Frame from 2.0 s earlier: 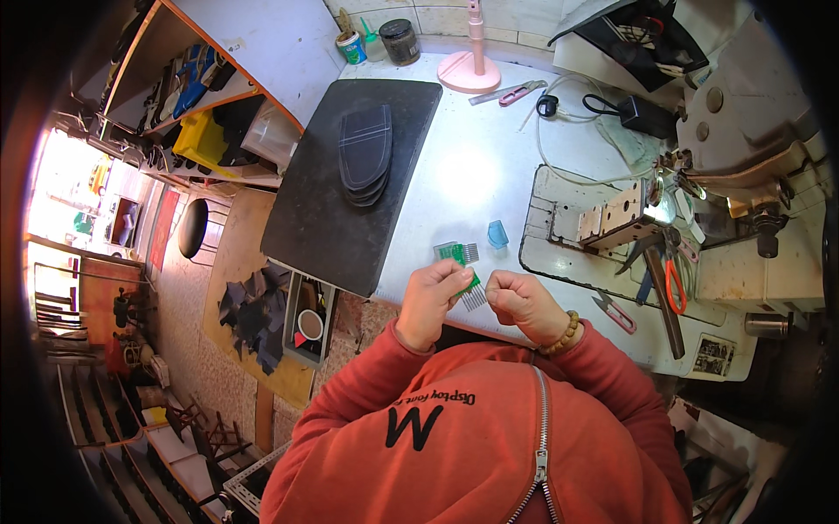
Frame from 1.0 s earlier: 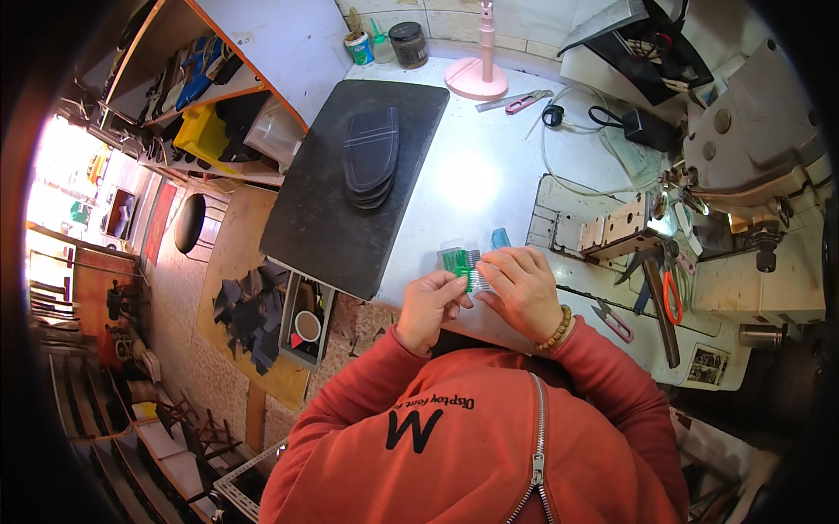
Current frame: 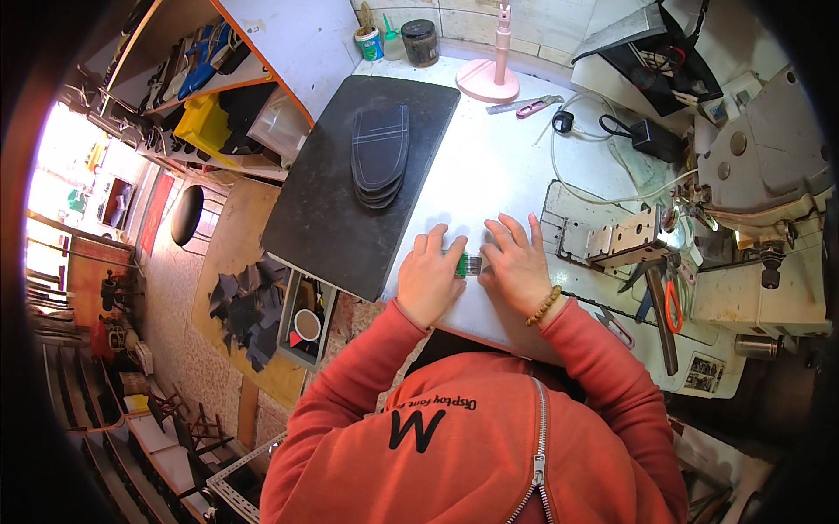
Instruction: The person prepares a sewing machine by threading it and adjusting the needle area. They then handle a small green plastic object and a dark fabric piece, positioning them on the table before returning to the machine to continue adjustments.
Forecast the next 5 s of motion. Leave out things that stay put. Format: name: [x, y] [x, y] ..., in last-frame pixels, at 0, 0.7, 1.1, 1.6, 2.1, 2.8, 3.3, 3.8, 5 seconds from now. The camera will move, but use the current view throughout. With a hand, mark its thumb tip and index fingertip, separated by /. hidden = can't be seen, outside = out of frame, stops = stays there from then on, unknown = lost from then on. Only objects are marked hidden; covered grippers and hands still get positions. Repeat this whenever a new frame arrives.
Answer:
green needle holder with needles: [465, 266] [454, 251] [455, 254] [465, 257] [455, 252] [483, 274] [474, 263] stops
clear plastic needle case: [460, 266] [452, 253] [454, 255] [467, 259] [455, 252] [482, 275] [474, 265] stops
translucent blue case lid: hidden [509, 248] [502, 253] [501, 257] [514, 263] [513, 268] [507, 262] [500, 258] [495, 260]
left hand: [458, 278]/[465, 238] [460, 260]/[455, 240] [467, 267]/[448, 233] [473, 278]/[458, 230] [467, 267]/[441, 233] [491, 291]/[479, 249] [484, 281]/[465, 239] [487, 286]/[469, 245] [491, 285]/[483, 241]
right hand: [487, 268]/[487, 256] [511, 263]/[516, 228] [507, 269]/[500, 232] [511, 265]/[491, 247] [518, 272]/[501, 241] [510, 256]/[503, 248] [499, 275]/[494, 247] [498, 267]/[487, 238] [498, 282]/[484, 236]

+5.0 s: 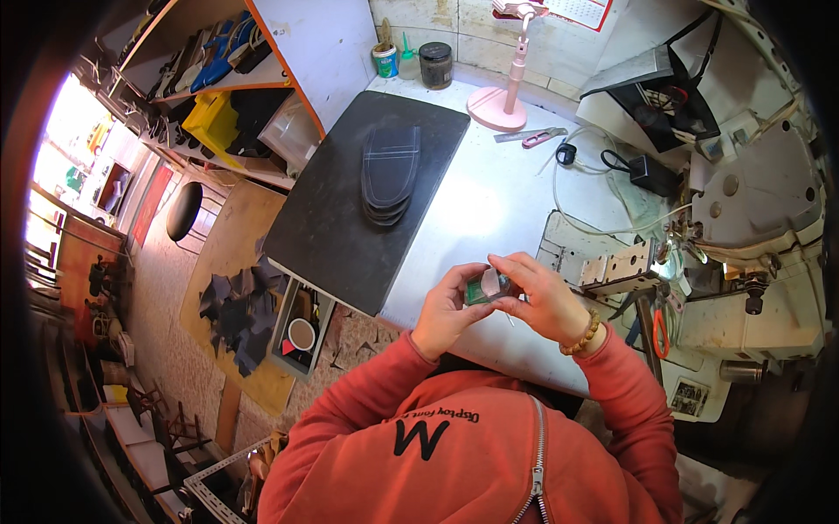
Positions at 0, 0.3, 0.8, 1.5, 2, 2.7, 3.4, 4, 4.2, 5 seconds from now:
green needle holder with needles: [477, 288] [468, 285] [467, 285] [461, 290] [463, 293] [313, 321] hidden hidden hidden hidden
clear plastic needle case: [478, 290] [470, 287] [469, 285] [463, 290] [465, 293] [313, 320] hidden hidden hidden hidden
translucent blue case lid: [498, 283] [488, 278] [486, 277] [476, 282] [479, 287] [316, 312] hidden hidden hidden hidden
grey drawer with small supplies: [302, 327] [302, 327] [302, 327] [302, 327] [302, 327] [302, 327] [297, 332] [290, 291] [297, 282] hidden
left hand: [490, 307]/[485, 264] [487, 299]/[477, 260] [484, 299]/[475, 258] [486, 300]/[468, 266] [490, 305]/[472, 266] [336, 319]/[311, 304] [291, 344]/[286, 334] [269, 270]/[295, 262] [285, 245]/[306, 238] [493, 171]/[492, 153]
right hand: [498, 304]/[488, 260] [492, 296]/[483, 254] [494, 295]/[484, 253] [488, 301]/[477, 262] [491, 304]/[482, 264] [476, 344]/[468, 296] [550, 341]/[551, 322] [640, 373]/[643, 385] [646, 376]/[648, 389] [663, 346]/[658, 357]

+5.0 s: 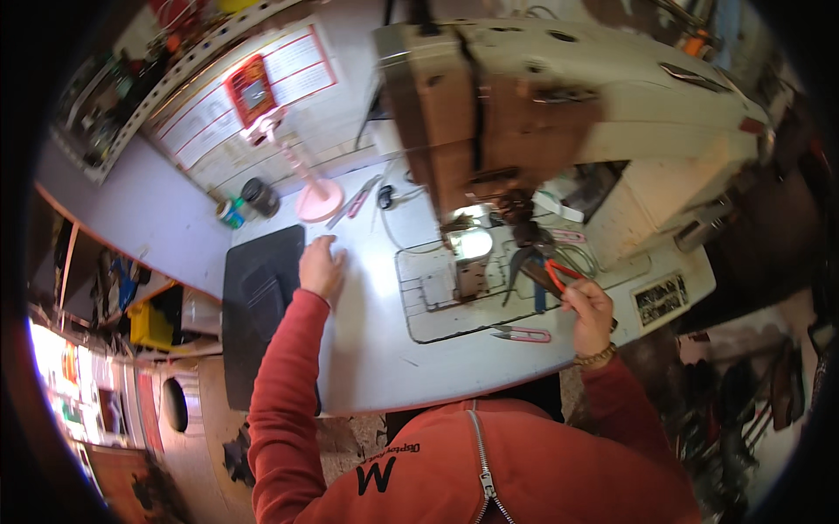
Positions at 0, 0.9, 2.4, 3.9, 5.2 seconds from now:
pink thread snips with dark blades: [522, 334] [504, 332] [390, 334] [391, 343] [402, 350]
small steel ruler: [346, 207] [339, 240] [332, 234] stops
left hand: [340, 254]/[332, 240] [339, 288]/[333, 274] [393, 345]/[379, 319] [392, 353]/[381, 332] [406, 361]/[390, 337]
right hand: [569, 291]/[572, 304] [523, 347]/[515, 333] [422, 357]/[393, 322] [421, 368]/[396, 340] [417, 342]/[410, 337]

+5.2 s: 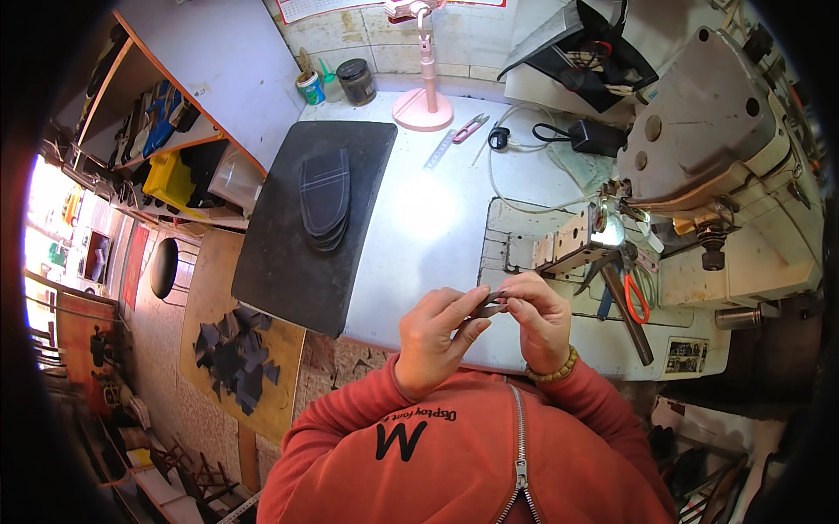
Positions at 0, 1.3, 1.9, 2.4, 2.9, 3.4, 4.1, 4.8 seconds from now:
pink thread snips with dark blades: [489, 305] [490, 302] [484, 333] [484, 304] [486, 304] [487, 305] [480, 302] [474, 298]
left hand: [484, 318]/[485, 287] [483, 314]/[486, 289] [495, 340]/[494, 288] [484, 317]/[482, 284] [479, 316]/[483, 289] [479, 316]/[483, 290] [474, 314]/[473, 284] [466, 312]/[468, 280]
right hand: [509, 303]/[504, 295] [501, 308]/[500, 299] [498, 309]/[495, 297] [500, 310]/[497, 296] [501, 311]/[497, 300] [501, 311]/[496, 302] [501, 309]/[497, 287] [493, 312]/[485, 284]

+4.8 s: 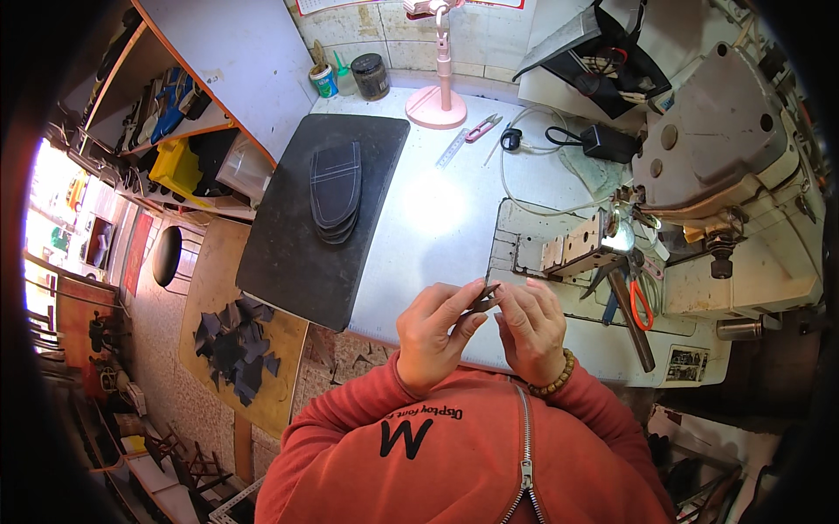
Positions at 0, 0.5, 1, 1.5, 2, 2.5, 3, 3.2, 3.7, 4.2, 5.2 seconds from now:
pink thread snips with dark blades: [484, 297] [484, 298] [487, 303] [492, 304] [480, 303] [491, 317] [486, 313] [484, 313] [490, 313] [492, 312] [443, 238]
left hand: [475, 311]/[478, 279] [476, 311]/[481, 280] [476, 313]/[484, 285] [481, 314]/[489, 288] [480, 314]/[478, 285] [491, 329]/[490, 298] [486, 327]/[484, 296] [483, 325]/[482, 294] [487, 326]/[487, 296] [490, 325]/[490, 294] [458, 176]/[454, 162]
right hand: [502, 312]/[495, 284] [499, 318]/[494, 292] [503, 325]/[494, 300] [504, 322]/[497, 301] [530, 300]/[535, 308] [537, 309]/[535, 308] [529, 298]/[533, 296] [528, 300]/[535, 291] [530, 293]/[535, 282] [528, 294]/[534, 277] [555, 326]/[558, 319]

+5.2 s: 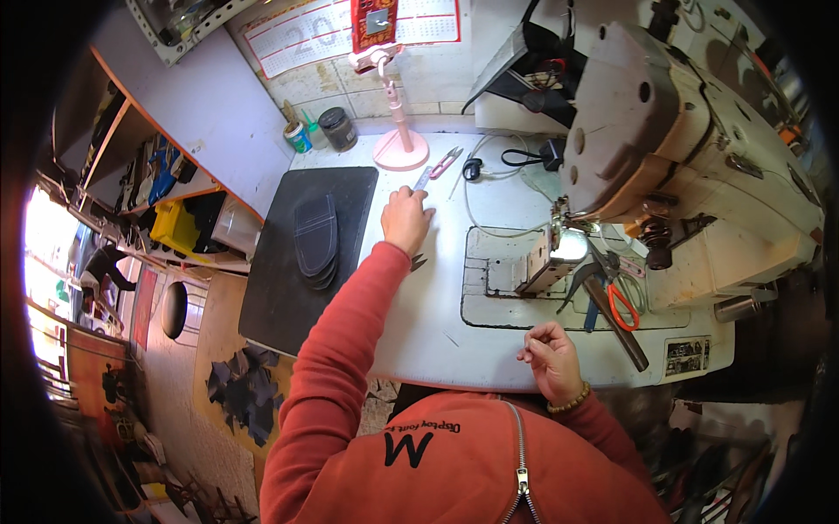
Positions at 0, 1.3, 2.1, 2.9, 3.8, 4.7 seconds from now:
small steel ruler: [422, 179] [530, 356] [541, 228] [516, 211] [512, 208] [505, 204]
left hand: [428, 212]/[422, 200] [491, 359]/[499, 342] [518, 233]/[514, 206] [515, 216]/[517, 207] [512, 219]/[512, 211] [515, 212]/[513, 204]
right hand: [531, 340]/[534, 334] [531, 367]/[551, 339] [588, 265]/[605, 252] [580, 250]/[595, 237] [592, 246]/[599, 239] [593, 243]/[599, 238]

